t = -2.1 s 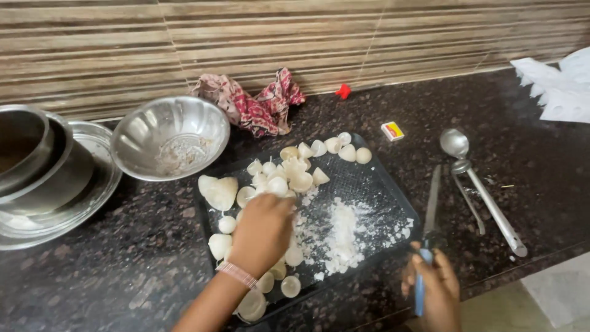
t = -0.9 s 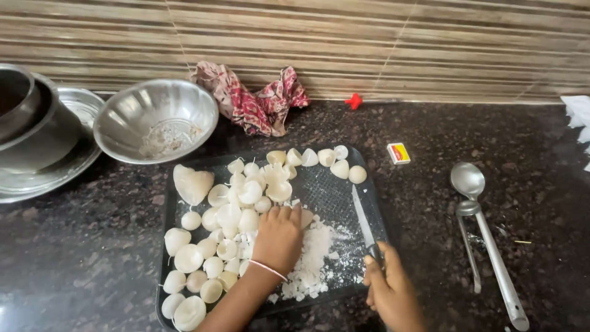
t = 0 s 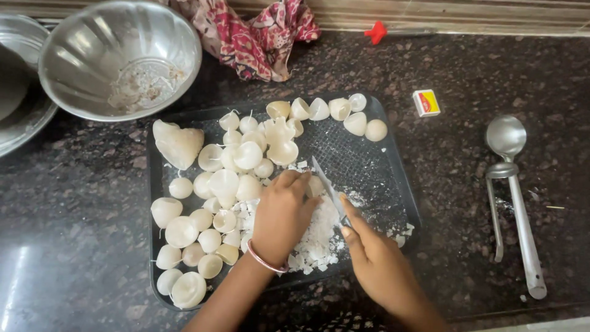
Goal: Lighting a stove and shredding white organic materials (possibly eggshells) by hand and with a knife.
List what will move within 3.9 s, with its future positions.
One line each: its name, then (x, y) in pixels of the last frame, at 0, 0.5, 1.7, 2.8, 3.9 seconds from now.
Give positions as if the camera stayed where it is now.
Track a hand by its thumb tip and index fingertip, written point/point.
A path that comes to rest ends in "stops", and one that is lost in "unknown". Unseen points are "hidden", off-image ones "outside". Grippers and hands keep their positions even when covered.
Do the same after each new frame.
right hand: (345, 231)/(344, 197) (345, 229)/(345, 197) (332, 227)/(341, 211) (335, 236)/(343, 218) (333, 226)/(341, 208)

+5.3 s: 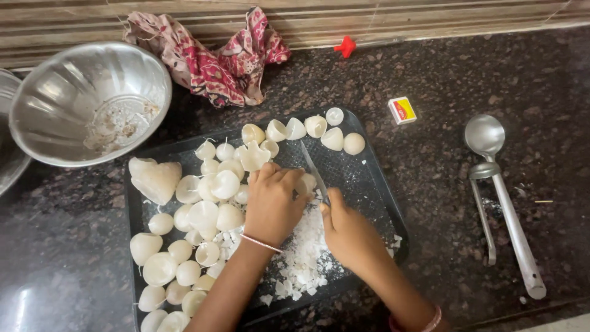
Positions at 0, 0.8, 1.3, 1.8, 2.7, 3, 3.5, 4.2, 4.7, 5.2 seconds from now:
blue-handled knife: (324, 192) (323, 193) (323, 199) (327, 202) (326, 214) (335, 206) (346, 194) (342, 191) (340, 199) (344, 196)
off-white wax shell piece: (307, 183) (305, 183) (303, 183) (303, 182) (298, 196) (313, 192) (327, 182) (329, 183) stops
left hand: (309, 197)/(303, 172) (310, 198)/(300, 173) (307, 196)/(299, 170) (305, 196)/(298, 168) (301, 209)/(292, 186) (311, 200)/(305, 180) (326, 190)/(323, 177) (324, 192)/(322, 179) (340, 126)/(326, 98) (350, 126)/(340, 105)
right hand: (322, 208)/(329, 198) (322, 210)/(332, 199) (322, 222)/(331, 211) (327, 218)/(337, 206) (329, 233)/(338, 216) (339, 227)/(345, 208) (346, 214)/(355, 195) (349, 210)/(355, 207) (345, 222)/(354, 216) (344, 215)/(356, 212)

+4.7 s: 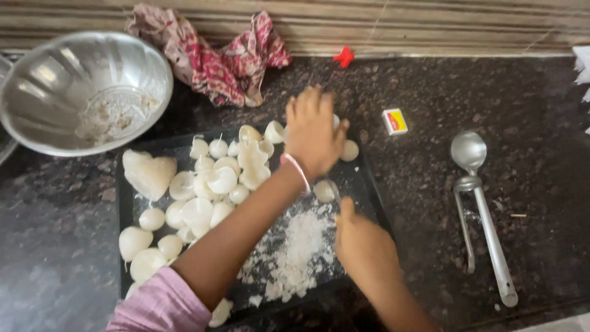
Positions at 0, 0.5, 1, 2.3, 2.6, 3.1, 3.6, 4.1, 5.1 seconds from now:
blue-handled knife: (337, 197) (342, 195) (339, 193) (339, 193) (337, 189) (362, 199) (370, 206) (349, 207) (348, 202)
off-white wax shell piece: (324, 191) (324, 191) (324, 191) (324, 191) (324, 191) (324, 191) (328, 178) (314, 167) (322, 179)
left hand: (342, 124)/(329, 96) (350, 126)/(340, 105) (354, 120)/(339, 104) (354, 119)/(341, 100) (357, 117)/(342, 103) (327, 152)/(328, 142) (336, 185)/(326, 164) (314, 175)/(310, 151) (320, 185)/(314, 172)
right hand: (341, 221)/(350, 215) (341, 214)/(353, 211) (344, 213)/(351, 212) (348, 213)/(349, 207) (339, 207)/(347, 202) (355, 209)/(359, 208) (362, 216)/(365, 212) (343, 220)/(352, 210) (341, 215)/(354, 201)

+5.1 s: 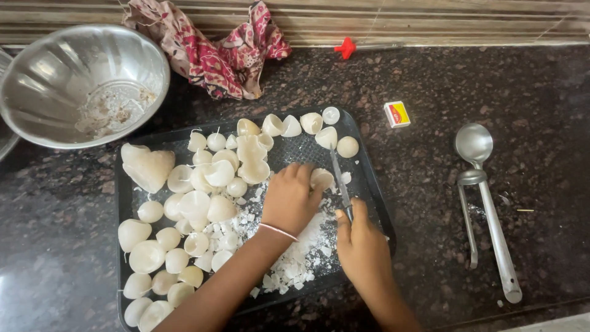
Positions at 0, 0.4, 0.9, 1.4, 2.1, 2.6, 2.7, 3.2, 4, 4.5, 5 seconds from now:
blue-handled knife: (347, 202) (337, 204) (334, 198) (335, 186) (338, 196) (336, 190) (335, 176) (335, 187) (337, 185) (336, 175) (336, 186)
off-white wax shell piece: (321, 179) (315, 171) (316, 171) (323, 172) (324, 171) (325, 169) (320, 170) (319, 170) (324, 169) stops
left hand: (318, 185)/(313, 172) (314, 181)/(310, 171) (316, 177)/(310, 169) (314, 183)/(312, 163) (318, 182)/(314, 162) (317, 179)/(316, 161) (315, 180)/(313, 161) (312, 175)/(309, 159) (320, 183)/(317, 157) (322, 183)/(320, 157) (322, 187)/(319, 158)
right hand: (340, 215)/(353, 201) (331, 219)/(343, 205) (329, 215)/(341, 207) (331, 202)/(343, 194) (332, 213)/(346, 205) (335, 210)/(345, 198) (334, 200)/(344, 186) (329, 209)/(342, 205) (333, 207)/(344, 194) (332, 194)/(344, 184) (333, 201)/(344, 193)

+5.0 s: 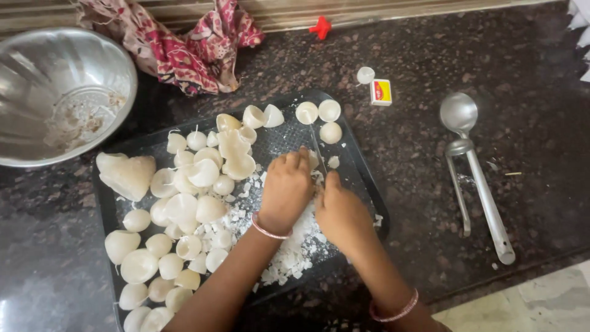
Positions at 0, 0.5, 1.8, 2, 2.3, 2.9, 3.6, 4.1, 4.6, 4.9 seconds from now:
blue-handled knife: (324, 175) (327, 186) (327, 190) (328, 191) (325, 188) (327, 185) (323, 183) (316, 170) stops
off-white wax shell piece: (311, 160) (312, 160) (303, 168) (299, 170) (303, 172) (309, 169) (303, 164) stops
left hand: (309, 179)/(303, 149) (307, 174)/(302, 147) (309, 182)/(292, 150) (303, 183)/(295, 156) (303, 187)/(297, 159) (305, 182)/(305, 156) (304, 175)/(302, 150) (302, 174)/(299, 147) stops
right hand: (321, 191)/(332, 182) (322, 201)/(332, 195) (328, 210)/(335, 190) (330, 210)/(337, 191) (326, 207)/(332, 183) (328, 206)/(337, 186) (325, 206)/(332, 184) (315, 194)/(322, 172) (311, 188)/(319, 174) (313, 188)/(320, 172)

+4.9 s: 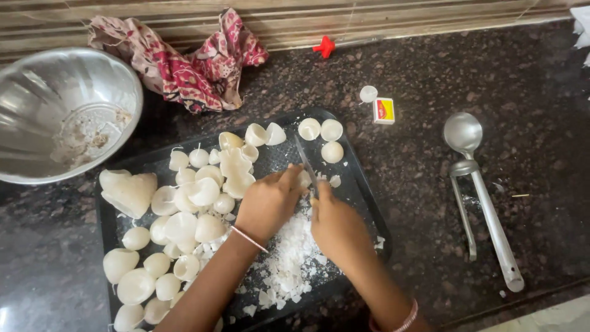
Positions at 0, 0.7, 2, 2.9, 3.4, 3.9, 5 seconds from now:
blue-handled knife: (313, 183) (320, 197) (307, 199) (308, 208) (310, 206) (308, 201) (325, 201)
off-white wax shell piece: (303, 179) (298, 179) (292, 192) (292, 192) (292, 192) (292, 192) (305, 193)
left hand: (302, 189)/(299, 166) (299, 190)/(292, 167) (300, 124)/(285, 104) (314, 116)/(286, 118) (321, 116)/(285, 113) (316, 114)/(287, 110) (319, 189)/(303, 195)
right hand: (315, 204)/(322, 187) (319, 216)/(329, 200) (313, 231)/(317, 207) (307, 227)/(322, 220) (310, 226)/(323, 219) (309, 221)/(322, 216) (325, 218)/(325, 207)

